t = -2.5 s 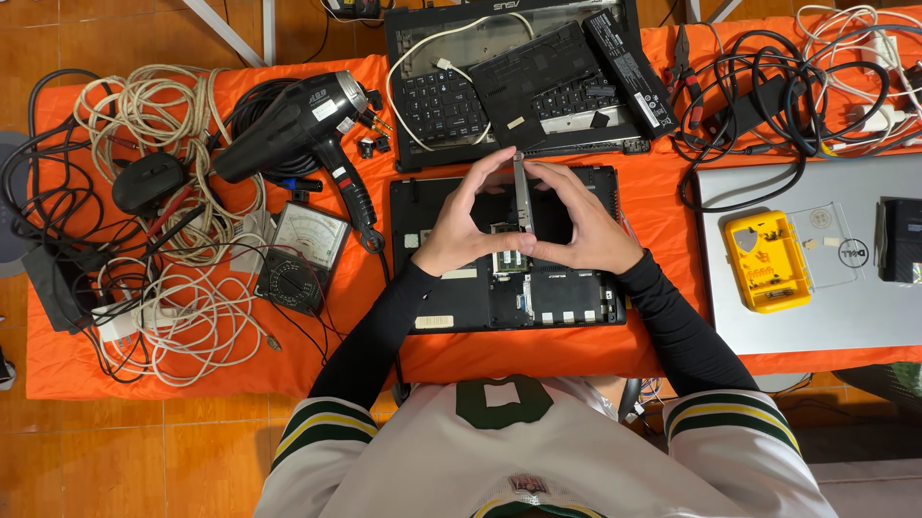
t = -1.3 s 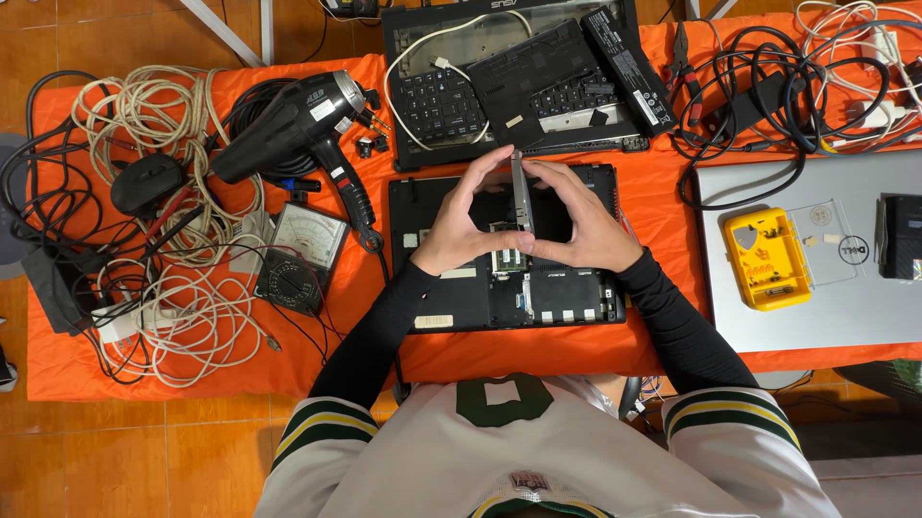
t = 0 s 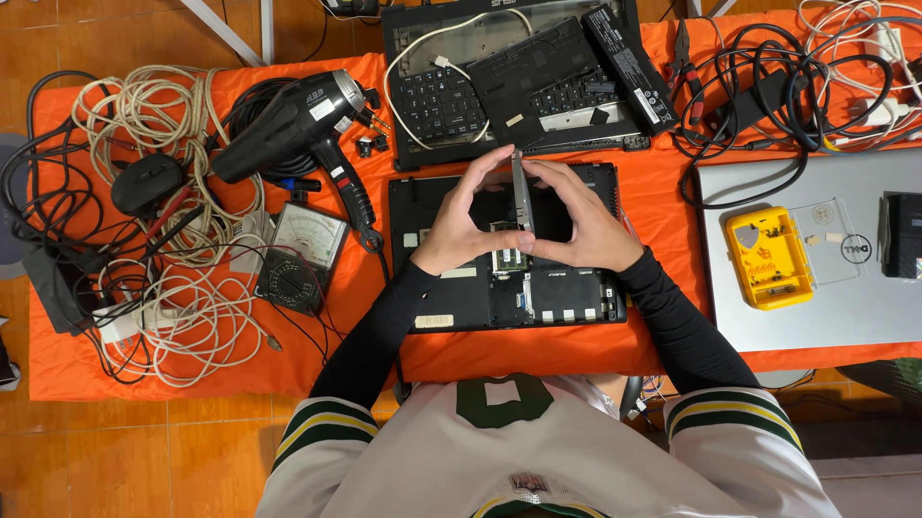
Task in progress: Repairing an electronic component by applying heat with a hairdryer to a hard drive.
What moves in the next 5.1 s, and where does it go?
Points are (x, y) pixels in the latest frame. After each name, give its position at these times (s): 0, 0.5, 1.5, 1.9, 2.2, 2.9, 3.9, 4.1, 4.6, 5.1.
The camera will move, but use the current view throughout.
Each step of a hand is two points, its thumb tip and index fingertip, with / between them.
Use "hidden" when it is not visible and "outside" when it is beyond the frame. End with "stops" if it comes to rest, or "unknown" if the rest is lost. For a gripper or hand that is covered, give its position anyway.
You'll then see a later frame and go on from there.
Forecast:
dark gray hard drive in metal caddy: (517, 191) (517, 191) (517, 192) (517, 192) (517, 192) (517, 192) (518, 193) (503, 182) (489, 168) (492, 150)
silver-white Transcend SSD: (526, 194) (526, 194) (525, 195) (526, 195) (526, 195) (526, 195) (528, 196) (535, 194) (615, 145) (594, 147)
left hand: (526, 245)/(509, 150) (526, 246)/(508, 150) (526, 245)/(508, 149) (526, 244)/(507, 150) (526, 244)/(508, 150) (526, 245)/(508, 151) (527, 246)/(505, 149) (521, 236)/(488, 134) (489, 210)/(461, 117) (491, 192)/(456, 112)
right hand: (520, 246)/(526, 164) (520, 247)/(525, 164) (520, 247)/(525, 164) (520, 246)/(525, 165) (520, 246)/(525, 164) (520, 247)/(525, 165) (523, 249)/(526, 167) (532, 246)/(538, 159) (678, 144)/(595, 117) (639, 129)/(585, 124)

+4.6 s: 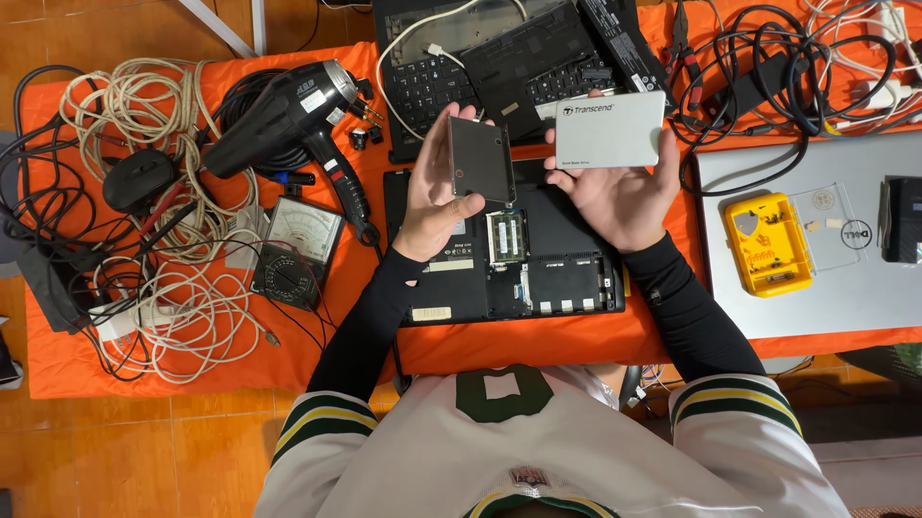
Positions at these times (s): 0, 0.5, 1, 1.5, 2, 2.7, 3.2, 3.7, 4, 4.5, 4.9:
dark gray hard drive in metal caddy: (481, 158) (483, 139) (465, 123) (483, 141) stops
silver-white Transcend SSD: (609, 131) (589, 134) (577, 132) (563, 145) (554, 152) stops
left hand: (481, 202)/(451, 106) (484, 183)/(446, 101) (460, 156)/(451, 106) (450, 148)/(472, 120) (457, 151)/(485, 128) (458, 151)/(484, 129) (458, 150)/(485, 128) (454, 149)/(480, 125) stops
right hand: (675, 128)/(589, 102) (634, 114)/(579, 110) (569, 147)/(564, 136) (565, 157)/(551, 148) (557, 166)/(544, 156) stops

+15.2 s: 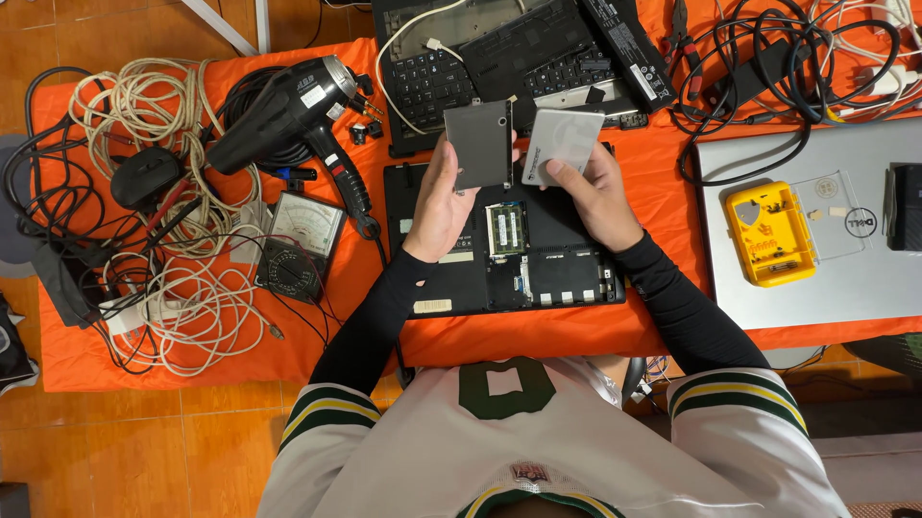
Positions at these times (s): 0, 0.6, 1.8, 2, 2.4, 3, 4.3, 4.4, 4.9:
dark gray hard drive in metal caddy: (477, 145) (405, 140) (162, 160) (161, 161) (167, 158) (321, 148) (420, 204) (426, 208) (417, 208)
silver-white Transcend SSD: (562, 147) (517, 171) stops
black hair dryer: (287, 111) (287, 111) (271, 87) (271, 81) (299, 101) (530, 242) (580, 324) (579, 324) (564, 321)
left hand: (445, 144)/(481, 116) (360, 142)/(396, 101) (134, 197)/(108, 147) (133, 195)/(109, 147) (145, 193)/(116, 144) (278, 165)/(300, 113) (379, 195)/(448, 183) (383, 197)/(451, 186) (373, 199)/(450, 192)
right hand: (554, 164)/(547, 143) (520, 182)/(523, 136) (301, 144)/(329, 120) (302, 124)/(330, 112) (331, 156)/(350, 146) (510, 277)/(515, 284) (549, 333)/(548, 324) (549, 333)/(547, 326) (537, 332)/(537, 325)

